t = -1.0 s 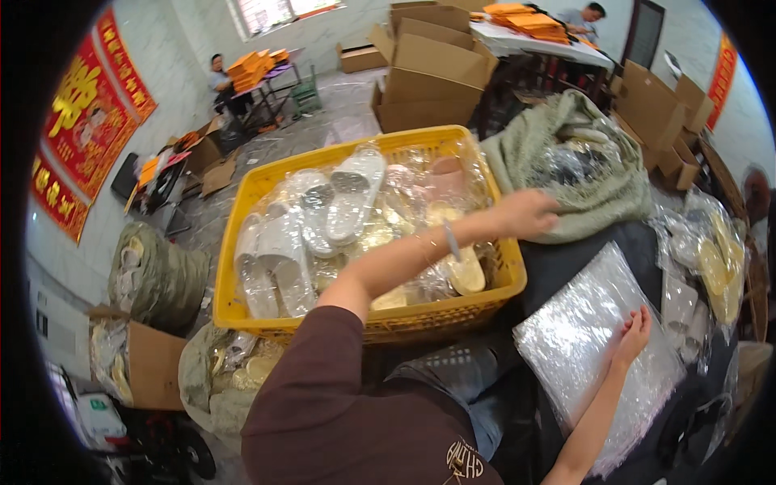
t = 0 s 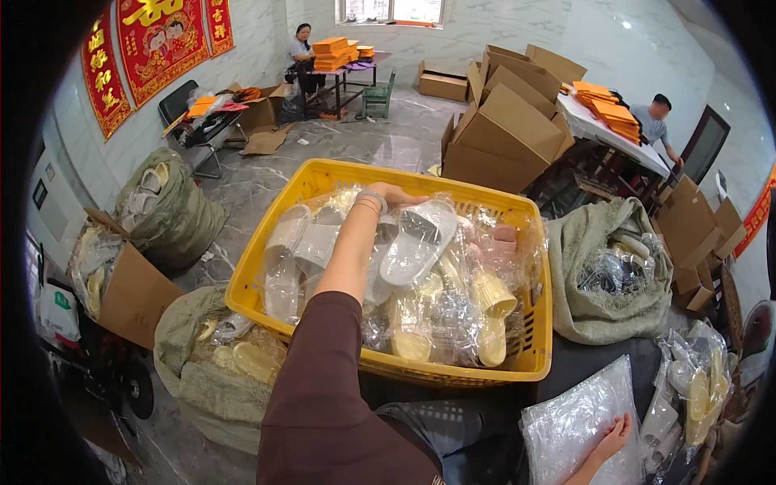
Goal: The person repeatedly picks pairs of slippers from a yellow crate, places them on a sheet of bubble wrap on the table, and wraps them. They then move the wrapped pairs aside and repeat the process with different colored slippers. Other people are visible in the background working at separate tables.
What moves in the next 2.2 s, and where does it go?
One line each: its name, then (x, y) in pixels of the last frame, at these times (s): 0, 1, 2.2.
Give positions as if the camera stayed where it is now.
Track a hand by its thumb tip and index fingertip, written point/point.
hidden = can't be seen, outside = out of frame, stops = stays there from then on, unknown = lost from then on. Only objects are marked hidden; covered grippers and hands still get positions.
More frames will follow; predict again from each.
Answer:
bagged pair of white slippers: (404, 246) (455, 211) (598, 433)
left hand: (424, 197)/(407, 209) (481, 140)/(450, 145) (615, 385)/(595, 383)
right hand: (623, 421)/(625, 413) (617, 416)/(621, 411) outside

